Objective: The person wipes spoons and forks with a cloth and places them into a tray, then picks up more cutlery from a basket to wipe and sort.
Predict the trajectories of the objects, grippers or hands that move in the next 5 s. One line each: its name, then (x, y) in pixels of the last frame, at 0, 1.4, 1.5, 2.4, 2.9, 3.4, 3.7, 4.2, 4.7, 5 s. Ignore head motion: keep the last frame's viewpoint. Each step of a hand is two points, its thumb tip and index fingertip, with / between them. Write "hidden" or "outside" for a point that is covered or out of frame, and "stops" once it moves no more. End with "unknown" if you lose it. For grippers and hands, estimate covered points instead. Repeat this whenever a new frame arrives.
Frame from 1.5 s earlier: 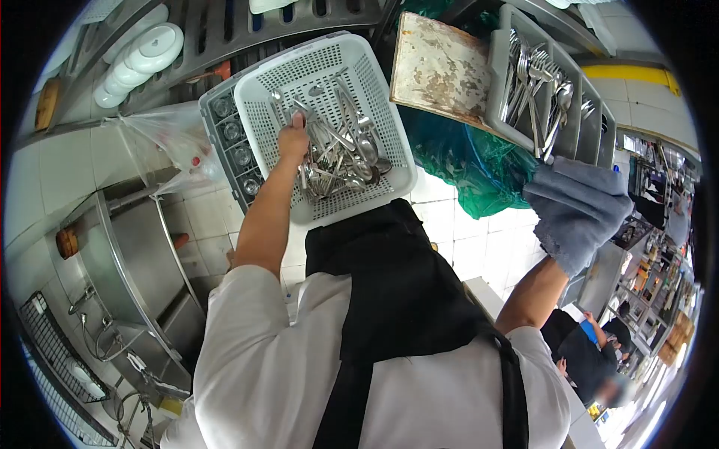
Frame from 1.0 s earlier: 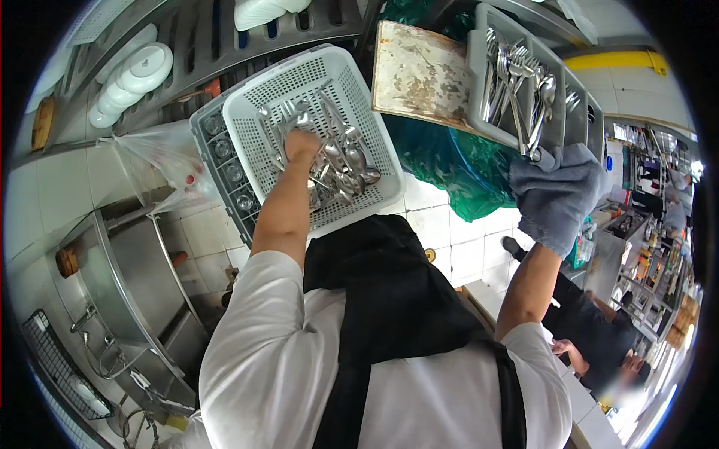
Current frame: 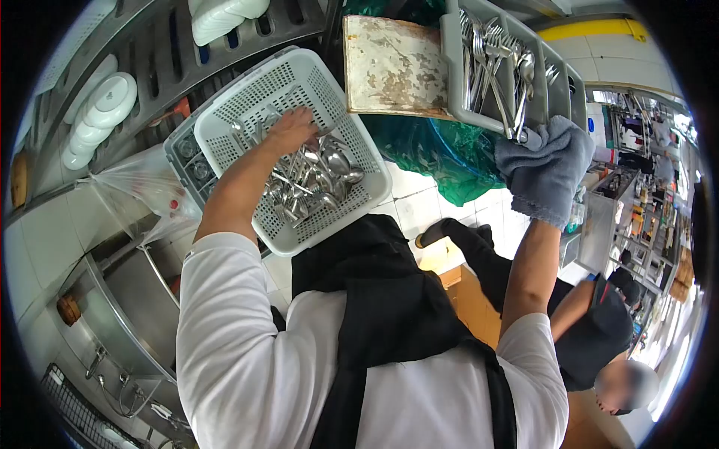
bunch of steel spoons and forks: (288, 130) (266, 120) (269, 118) (302, 152) (313, 161) (247, 144) (262, 136) (307, 152) (273, 154) (267, 157)
left hand: (306, 134)/(313, 126) (279, 111)/(280, 115) (281, 111)/(282, 114) (296, 157)/(297, 143) (320, 160)/(324, 152) (274, 143)/(267, 147) (279, 142)/(268, 150) (301, 158)/(307, 153) (293, 164)/(289, 160) (282, 162)/(281, 158)
right hand: (563, 125)/(565, 126) (565, 126)/(562, 122) (563, 126)/(561, 124) (573, 135)/(565, 127) stops

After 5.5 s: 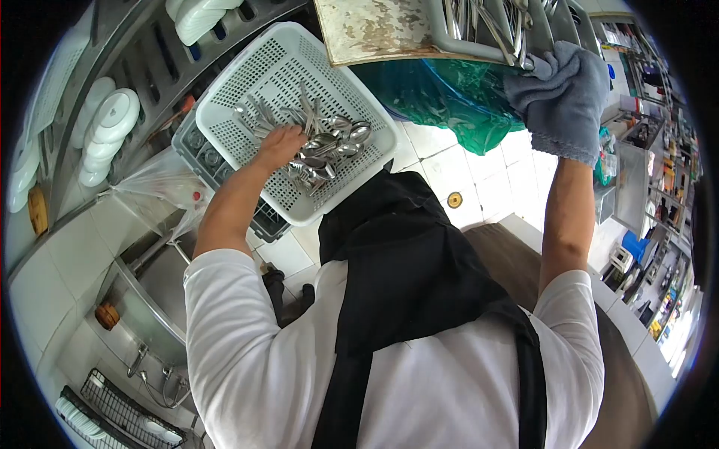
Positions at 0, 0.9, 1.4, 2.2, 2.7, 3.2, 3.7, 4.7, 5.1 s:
gray-blue cloth: (561, 98) (563, 98) (567, 96) (563, 98) (560, 96) (560, 97) (561, 100) (389, 165) (355, 169)
bunch of steel spoons and forks: (285, 135) (284, 134) (303, 159) (292, 95) (309, 121) (303, 107) (249, 124) (228, 148) (214, 164)
left hand: (296, 142)/(300, 139) (280, 133)/(286, 129) (314, 168)/(304, 173) (305, 105)/(301, 103) (304, 122)/(316, 114) (298, 120)/(296, 115) (263, 113)/(263, 109) (224, 129)/(229, 125) (193, 156)/(201, 149)
right hand: (576, 50)/(566, 44) (584, 52)/(570, 44) (587, 53)/(575, 44) (578, 50)/(566, 42) (579, 48)/(566, 38) (573, 48)/(564, 40) (574, 47)/(565, 41) (329, 163)/(358, 154) (301, 172)/(295, 146)

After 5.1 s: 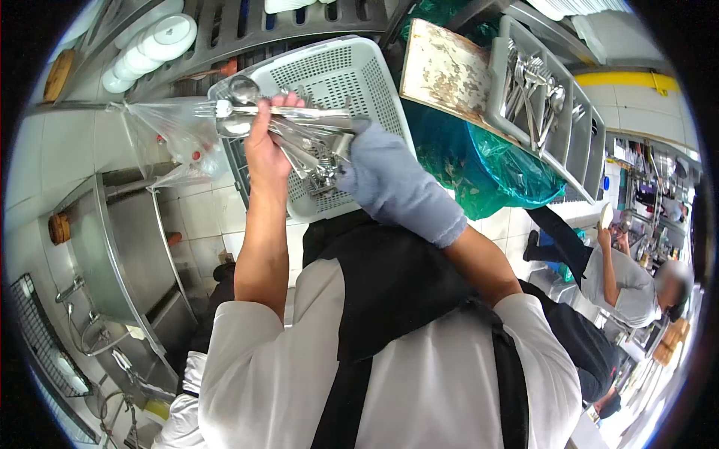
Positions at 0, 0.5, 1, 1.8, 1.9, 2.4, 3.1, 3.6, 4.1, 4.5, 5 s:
gray-blue cloth: (397, 182) (429, 148) (467, 218) (461, 220) (461, 223) (476, 225) (467, 209) (465, 213) (478, 220) (477, 213) (482, 217)
bunch of steel spoons and forks: (275, 120) (341, 133) (340, 122) (340, 137) (339, 137) (332, 119) (318, 120) (344, 143) (344, 145) (316, 134) (310, 133)
left hand: (261, 102)/(271, 100) (350, 149)/(335, 150) (330, 124)/(336, 116) (334, 140)/(344, 135) (331, 140)/(346, 136) (320, 130)/(323, 118) (334, 137)/(330, 132) (343, 150)/(341, 140) (345, 155)/(339, 145) (329, 143)/(329, 135) (320, 127)/(325, 125)
right hand: (352, 165)/(355, 142) (392, 143)/(388, 124) (436, 194)/(437, 170) (429, 191)/(429, 174) (429, 192)/(428, 174) (441, 194)/(444, 172) (434, 189)/(443, 151) (429, 192)/(436, 160) (449, 198)/(458, 166) (450, 188)/(458, 154) (445, 195)/(449, 162)

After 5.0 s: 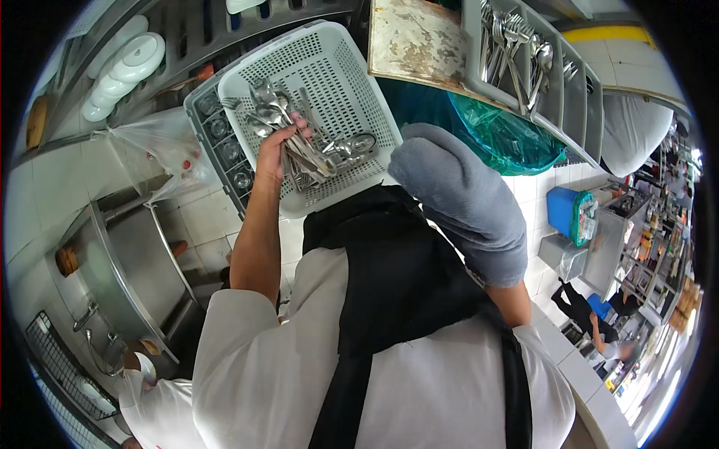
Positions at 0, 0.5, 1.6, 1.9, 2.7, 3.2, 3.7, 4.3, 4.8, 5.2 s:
gray-blue cloth: (463, 199) (462, 193) (489, 168) (463, 162) (415, 174) (435, 184) (415, 172) (523, 178) (466, 208) (471, 199)
bunch of steel spoons and forks: (283, 128) (288, 132) (357, 163) (358, 197) (331, 225) (300, 227) (318, 215) (327, 229) (359, 227) (375, 222)
steel fork: hidden hidden hidden hidden hidden (348, 178) (356, 160) (424, 175) (427, 203) (463, 145)
steel fork: hidden hidden hidden hidden hidden hidden hidden (383, 170) (414, 173) (413, 169)
left hand: (292, 120)/(297, 117) (306, 138)/(311, 132) (366, 198)/(348, 198) (382, 219)/(369, 207) (353, 220)/(360, 207) (332, 236)/(329, 218) (356, 219)/(350, 199) (369, 235)/(362, 218) (401, 230)/(399, 223) (414, 226)/(411, 220)
right hand: (418, 178)/(417, 142) (415, 166)/(407, 132) (454, 142)/(447, 126) (439, 148)/(431, 144) (379, 132)/(387, 151) (383, 158)/(389, 147) (369, 176)/(370, 162) (493, 146)/(504, 153) (427, 171)/(435, 169) (452, 184)/(452, 170)

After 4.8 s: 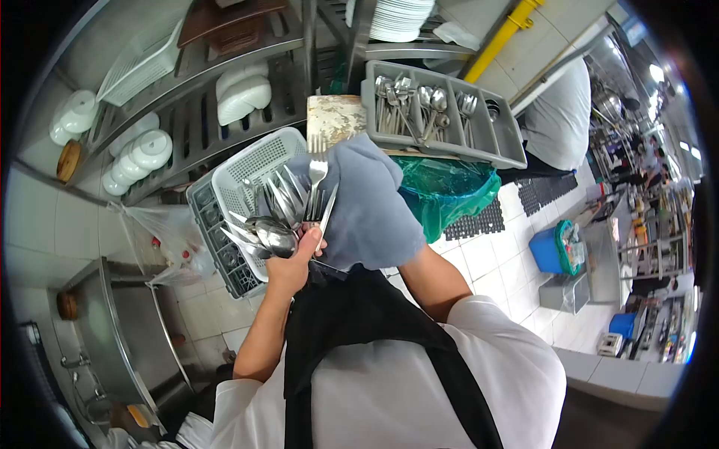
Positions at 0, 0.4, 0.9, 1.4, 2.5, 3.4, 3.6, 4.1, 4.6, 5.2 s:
gray-blue cloth: (362, 203) (371, 202) (416, 200) (386, 212) (369, 194) (396, 195) (385, 216) (391, 175) (382, 192) (416, 171)
bunch of steel spoons and forks: (285, 227) (296, 222) (300, 211) (305, 210) (302, 222) (305, 204) (314, 204) (301, 218) (312, 217) (313, 210)
steel fork: (330, 204) (348, 163) hidden hidden hidden hidden hidden hidden hidden hidden
steel fork: (315, 184) (314, 182) (331, 177) (342, 180) (347, 170) hidden hidden hidden hidden hidden
steel fork: hidden hidden hidden (325, 188) (325, 207) (328, 187) (337, 186) (338, 202) hidden hidden
steel fork: hidden hidden hidden hidden hidden hidden hidden (325, 201) (339, 203) (334, 188)
left hand: (315, 226)/(316, 225) (326, 225)/(325, 223) (323, 214)/(325, 212) (332, 213)/(326, 200) (325, 224)/(324, 214) (333, 205)/(328, 194) (343, 207)/(339, 201) (329, 220)/(325, 206) (339, 219)/(336, 208) (335, 208)/(341, 210)
right hand: (321, 179)/(329, 179) (350, 193)/(347, 182) (396, 199)/(397, 192) (362, 201)/(365, 199) (334, 195)/(332, 175) (365, 171)/(366, 164) (348, 207)/(347, 204) (366, 160)/(365, 154) (351, 184)/(349, 167) (402, 156)/(410, 150)

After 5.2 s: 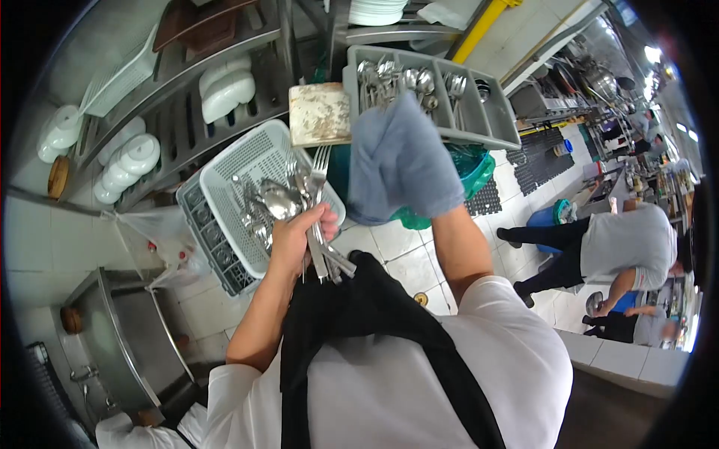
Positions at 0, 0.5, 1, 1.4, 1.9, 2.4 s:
gray-blue cloth: (401, 159) (374, 199) (366, 192) (410, 166) (439, 227) (512, 191)
bunch of steel spoons and forks: (297, 207) (302, 202) (292, 206) (281, 211) (257, 202) (281, 186)
left hand: (318, 204)/(326, 204) (324, 197)/(328, 197) (316, 201)/(320, 203) (300, 208)/(303, 211) (271, 207)/(265, 211) (299, 210)/(285, 194)
right hand: (385, 145)/(393, 138) (337, 200)/(337, 193) (334, 179)/(336, 182) (383, 150)/(391, 149) (413, 224)/(430, 214) (491, 168)/(485, 157)

